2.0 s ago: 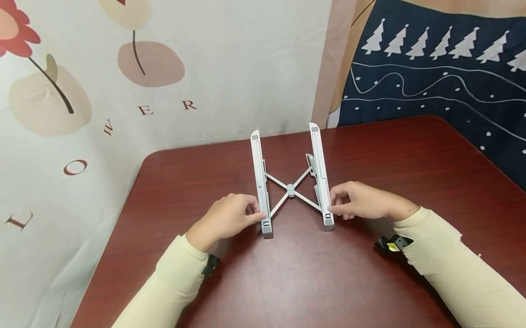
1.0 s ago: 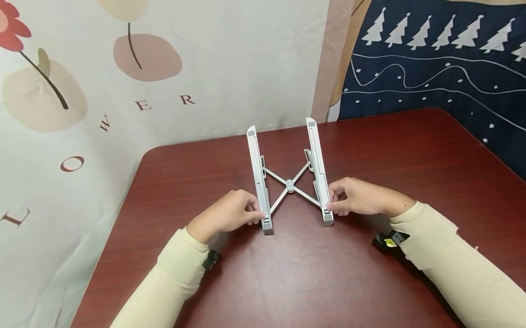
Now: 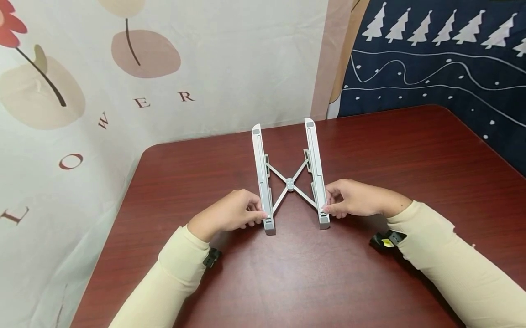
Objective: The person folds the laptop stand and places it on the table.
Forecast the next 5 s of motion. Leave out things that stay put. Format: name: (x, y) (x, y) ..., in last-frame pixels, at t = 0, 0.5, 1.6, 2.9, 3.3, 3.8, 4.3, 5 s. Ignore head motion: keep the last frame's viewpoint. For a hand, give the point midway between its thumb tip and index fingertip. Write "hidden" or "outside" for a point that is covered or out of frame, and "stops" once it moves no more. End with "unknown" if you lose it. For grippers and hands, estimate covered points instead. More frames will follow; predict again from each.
right hand: (321, 212) (319, 212) (317, 213) (317, 214) (315, 215) (314, 216) (313, 217) (312, 219)

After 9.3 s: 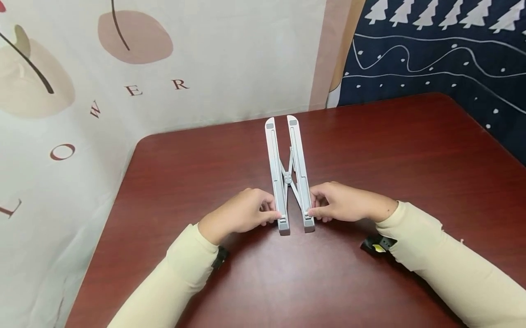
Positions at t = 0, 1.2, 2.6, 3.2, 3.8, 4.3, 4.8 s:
left hand: (268, 221) (276, 221) (279, 223) stops
right hand: (305, 214) (303, 216) (301, 220) (302, 220) (299, 139) (285, 117) (278, 122)

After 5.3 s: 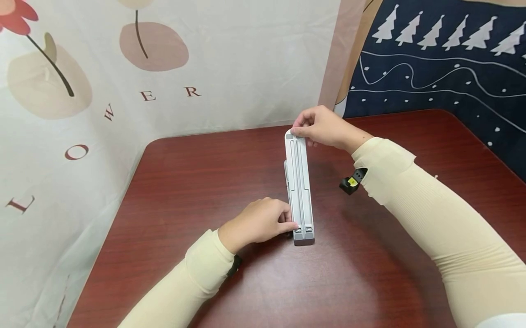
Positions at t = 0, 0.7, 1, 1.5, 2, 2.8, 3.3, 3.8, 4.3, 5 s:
left hand: (285, 230) (289, 208) (289, 208) (287, 210) (283, 211) (272, 205) (269, 195) stops
right hand: (285, 133) (287, 134) (285, 133) (291, 135) (296, 136) (306, 136) (315, 138) (316, 138) (324, 154) (315, 170)

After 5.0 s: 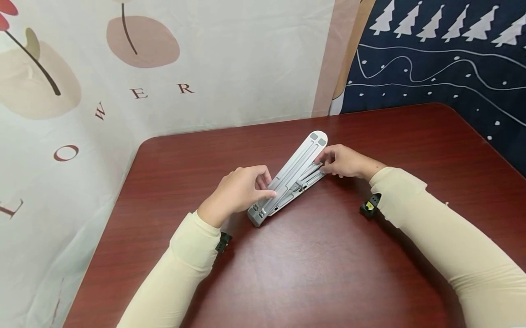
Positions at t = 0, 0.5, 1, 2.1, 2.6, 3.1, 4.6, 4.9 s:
left hand: (264, 191) (265, 192) (265, 191) (259, 207) (257, 206) (256, 202) (243, 187) (242, 184)
right hand: (312, 168) (312, 169) (313, 170) (316, 175) (321, 184) (323, 186) (323, 201) (322, 208)

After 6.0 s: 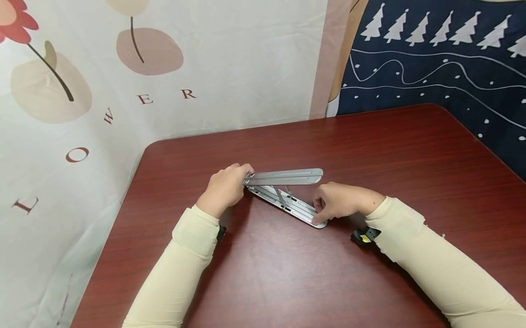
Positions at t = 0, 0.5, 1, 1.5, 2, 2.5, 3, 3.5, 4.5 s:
left hand: (238, 179) (238, 178) (238, 178) (241, 174) (244, 171) (251, 168) (255, 166) stops
right hand: (312, 220) (310, 224) (306, 225) (303, 223) (301, 223) (301, 225) (300, 229) (298, 232) (296, 234)

